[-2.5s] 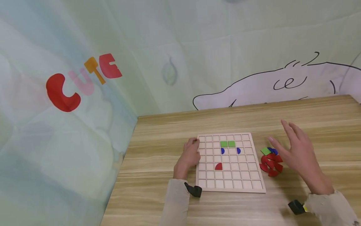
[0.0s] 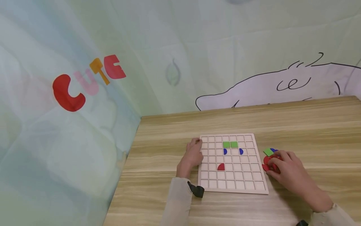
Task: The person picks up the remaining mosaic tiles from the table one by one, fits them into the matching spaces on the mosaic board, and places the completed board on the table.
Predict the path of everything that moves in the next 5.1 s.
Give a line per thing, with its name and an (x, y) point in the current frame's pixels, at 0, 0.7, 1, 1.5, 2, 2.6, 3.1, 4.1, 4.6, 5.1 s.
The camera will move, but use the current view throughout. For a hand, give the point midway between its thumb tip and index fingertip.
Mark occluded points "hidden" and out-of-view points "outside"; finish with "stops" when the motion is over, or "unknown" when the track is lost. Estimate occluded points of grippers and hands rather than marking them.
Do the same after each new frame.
red quarter-circle tile: (266, 168) (263, 163) (255, 161) (243, 165) (233, 169) (223, 173) stops
right hand: (259, 169) (257, 165) (249, 163) (238, 167) (227, 171) (217, 174) (215, 174) (216, 174) (222, 170) (239, 163)

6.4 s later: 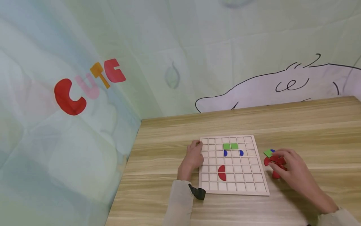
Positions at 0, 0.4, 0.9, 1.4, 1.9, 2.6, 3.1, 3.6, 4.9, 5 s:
red quarter-circle tile: (275, 166) (275, 166) (275, 166) (275, 165) (275, 167) (275, 166) (275, 166) (271, 162) (250, 161) (249, 161)
right hand: (262, 160) (268, 159) (268, 164) (268, 165) (266, 166) (266, 167) (266, 166) (263, 164) (243, 163) (241, 163)

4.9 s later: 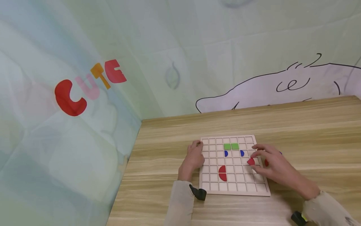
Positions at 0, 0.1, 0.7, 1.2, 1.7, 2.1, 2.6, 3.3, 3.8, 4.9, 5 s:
red quarter-circle tile: (251, 161) (249, 161) (242, 164) (236, 168) (232, 170) stops
right hand: (243, 163) (241, 163) (235, 165) (228, 168) (224, 170) (223, 170) (221, 168) (222, 168) (228, 164) (263, 157) (265, 157)

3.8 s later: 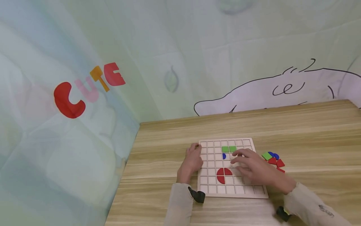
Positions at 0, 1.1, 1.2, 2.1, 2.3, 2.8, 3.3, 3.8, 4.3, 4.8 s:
red quarter-circle tile: hidden (275, 180) (275, 180) (275, 180) (275, 180) (275, 179) (275, 179) (276, 180) (276, 180) (273, 172)
right hand: (226, 166) (260, 159) (262, 159) (266, 170) (267, 171) (266, 175) (266, 179) (267, 180) (268, 180) (266, 172)

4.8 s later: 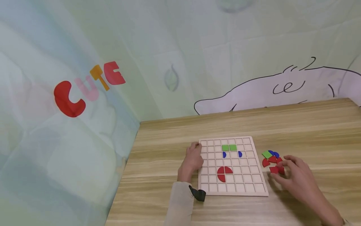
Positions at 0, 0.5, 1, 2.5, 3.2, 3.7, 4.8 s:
red quarter-circle tile: (274, 170) (258, 166) (238, 173) (228, 177) stops
right hand: (266, 171) (251, 167) (230, 173) (222, 178) (222, 178) (222, 178) (240, 163)

